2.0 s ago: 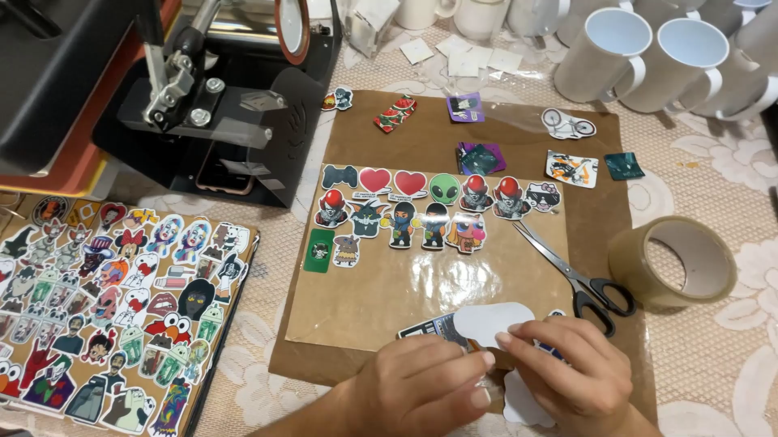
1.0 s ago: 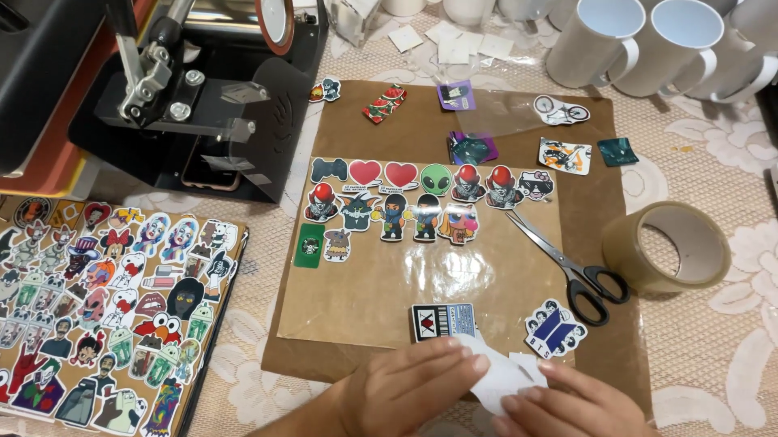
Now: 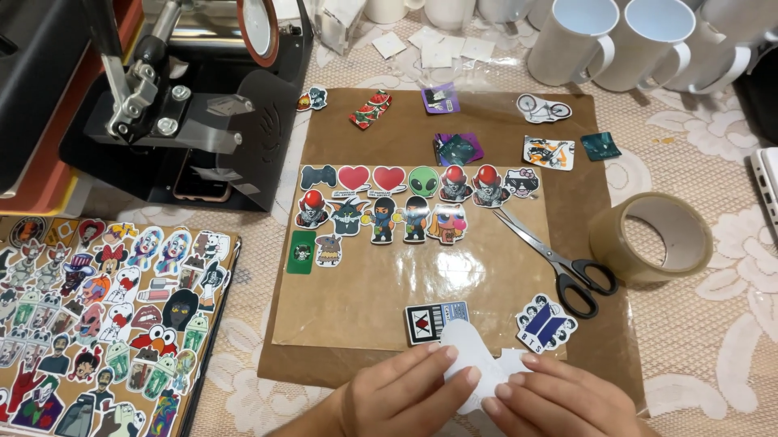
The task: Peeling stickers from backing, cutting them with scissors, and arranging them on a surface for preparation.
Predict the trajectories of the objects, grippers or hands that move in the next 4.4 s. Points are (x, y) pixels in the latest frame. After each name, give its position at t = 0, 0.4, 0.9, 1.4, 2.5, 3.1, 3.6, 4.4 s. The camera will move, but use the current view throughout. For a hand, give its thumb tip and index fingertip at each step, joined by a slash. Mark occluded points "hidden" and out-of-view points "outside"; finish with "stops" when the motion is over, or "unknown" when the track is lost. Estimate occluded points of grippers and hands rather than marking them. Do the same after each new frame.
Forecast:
bicycle sticker: (472, 357) (471, 355) (458, 331) (449, 299) (498, 220) stops
black-handled scissors: (558, 263) (558, 263) (527, 239) (592, 266) hidden hidden hidden (608, 315)
left hand: (463, 395)/(472, 381) (452, 396)/(469, 379) (427, 338)/(404, 307) (428, 305)/(360, 223) (486, 262)/(471, 184) (493, 278)/(475, 192) (479, 261)/(465, 180) (427, 295)/(437, 272)
right hand: (494, 412)/(489, 401) (493, 401)/(487, 393) (523, 290)/(521, 254) (612, 305)/(600, 296) (520, 215)/(530, 197) (512, 217)/(523, 198) (505, 212)/(524, 191) (587, 196)/(570, 184)

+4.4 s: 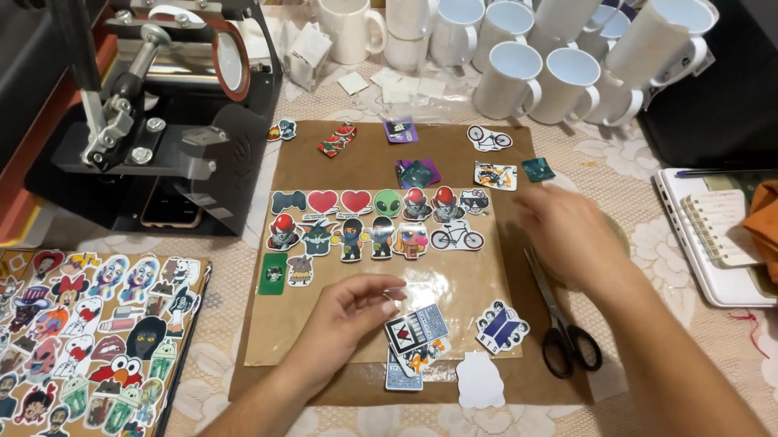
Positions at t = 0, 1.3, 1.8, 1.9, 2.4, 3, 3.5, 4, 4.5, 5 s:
black-handled scissors: (556, 316) (558, 321) (567, 314) (574, 324) (488, 333) (481, 336) (480, 338) (482, 335) (453, 361) (429, 360)
left hand: (396, 307)/(405, 284) (393, 324)/(403, 304) (398, 336)/(414, 311) (406, 337)/(420, 312) (417, 362)/(432, 334) (420, 366)/(436, 342) (424, 364)/(425, 335) (426, 364)/(426, 341) (398, 331)/(402, 323) (405, 334)/(408, 326)
right hand: (530, 212)/(516, 203) (578, 360)/(574, 321) (568, 351)/(578, 305) (553, 364)/(559, 312) (452, 357)/(467, 345) (445, 361)/(458, 346) (445, 361)/(460, 352) (447, 361)/(462, 351) (426, 405)/(437, 359) (408, 410)/(421, 372)

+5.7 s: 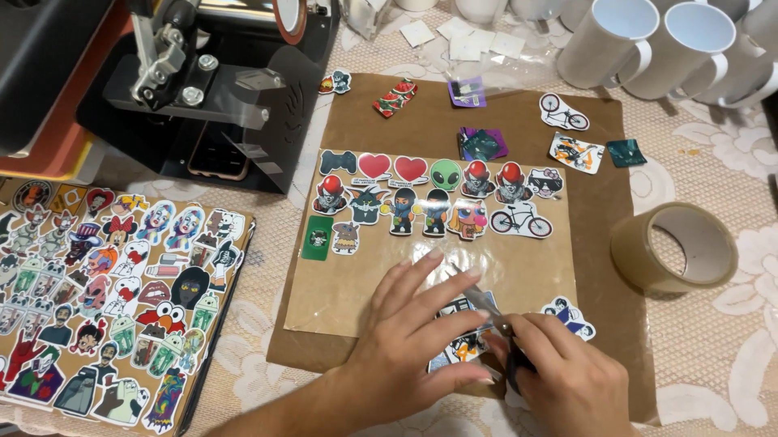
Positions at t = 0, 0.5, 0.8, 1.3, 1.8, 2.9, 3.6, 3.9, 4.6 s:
black-handled scissors: (501, 324) (569, 286) (584, 296) stops
purple BTS logo sticker: (568, 319) (568, 319) (568, 319) (569, 333) (533, 312) (523, 316) (357, 283) (301, 299) (301, 285)
left hand: (493, 373)/(480, 318) (475, 393)/(476, 285) (464, 340)/(466, 338) (460, 339)/(466, 330) outside/(490, 350) (495, 434)/(507, 367) (308, 351)/(328, 304) (245, 393)/(267, 304) (274, 400)/(261, 304)
right hand: (511, 328)/(513, 320) (567, 332)/(577, 280) (606, 343)/(602, 275) (551, 367)/(564, 315) (559, 325)/(532, 325) (535, 342)/(520, 362) (391, 313)/(377, 300) (324, 330)/(321, 319) (312, 322)/(308, 305)

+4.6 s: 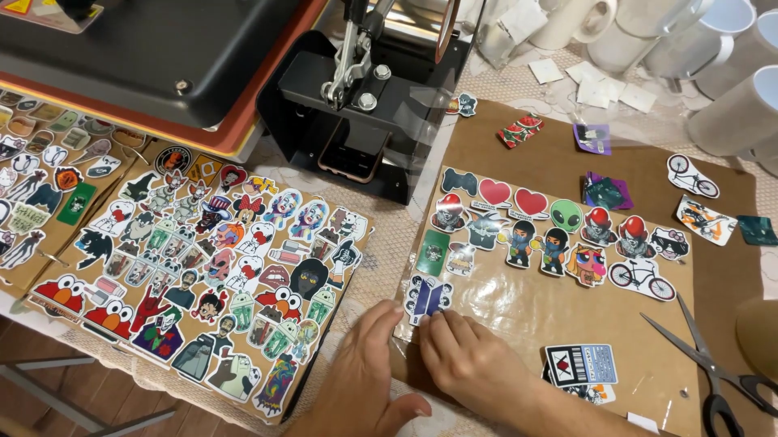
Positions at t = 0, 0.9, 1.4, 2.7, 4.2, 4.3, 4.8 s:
purple BTS logo sticker: outside outside outside outside (513, 436) (499, 418) (483, 311)
left hand: (422, 412)/(395, 310) (514, 418)/(520, 355) outside/(650, 433) outside/(662, 431) outside/(502, 424) (474, 408)/(469, 372) (473, 412)/(458, 359)
right hand: (431, 337)/(427, 319) outside/(634, 413) outside/(634, 405) outside/(659, 411) (538, 428)/(530, 422) (531, 407)/(521, 407) (501, 306)/(497, 289)

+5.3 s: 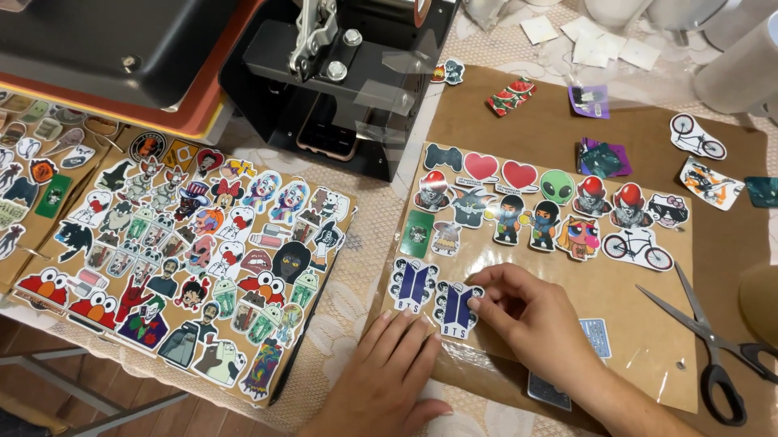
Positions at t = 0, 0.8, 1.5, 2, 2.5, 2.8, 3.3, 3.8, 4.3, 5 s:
strip of clear tape: hidden hidden hidden hidden hidden hidden (393, 156) (353, 194) (473, 336) outside
left hand: (455, 409)/(438, 335) (457, 415)/(449, 337) (467, 421)/(456, 325) (386, 249)/(393, 224) (361, 158)/(357, 121) (367, 155)/(375, 124) (333, 210)/(339, 188) (296, 226)/(307, 206) (366, 262)/(375, 246) outside
right hand: (472, 302)/(471, 287) (475, 312)/(477, 296) (476, 312)/(475, 293) (537, 308)/(531, 279) (501, 310)/(493, 288) (515, 314)/(507, 294) (400, 174)/(412, 144) (365, 178)/(366, 175) (500, 344)/(511, 338) outside

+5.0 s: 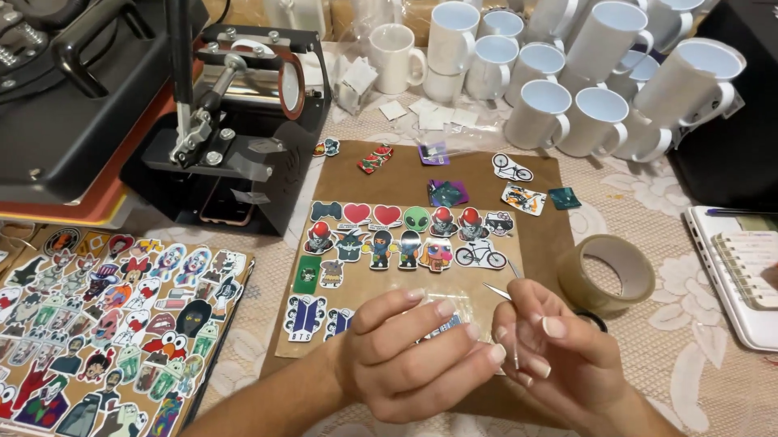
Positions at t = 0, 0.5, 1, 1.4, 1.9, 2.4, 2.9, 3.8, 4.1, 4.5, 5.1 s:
strip of clear tape: (515, 344) (498, 332) (502, 344) (494, 331) (494, 335) (509, 331) (496, 331) (502, 324) (502, 329) (502, 324) (497, 317)
left hand: (479, 365)/(492, 355) (462, 349)/(479, 336) (482, 341)/(489, 339) (466, 337)/(470, 334) (452, 317)/(470, 332) (460, 304)/(477, 337) (481, 359)/(491, 346) (470, 328)/(476, 323) (472, 312)/(475, 292) (480, 316)/(480, 252) (475, 311)/(487, 299)
right hand: (545, 325)/(541, 330) (526, 316)/(524, 319) (533, 326)/(534, 330) (516, 336)/(532, 338) (521, 335)/(515, 301) (535, 322)/(533, 317) (516, 334)/(517, 328) (531, 328)/(521, 319) (528, 329)/(526, 324) (518, 332)/(529, 306) (549, 320)/(533, 319)

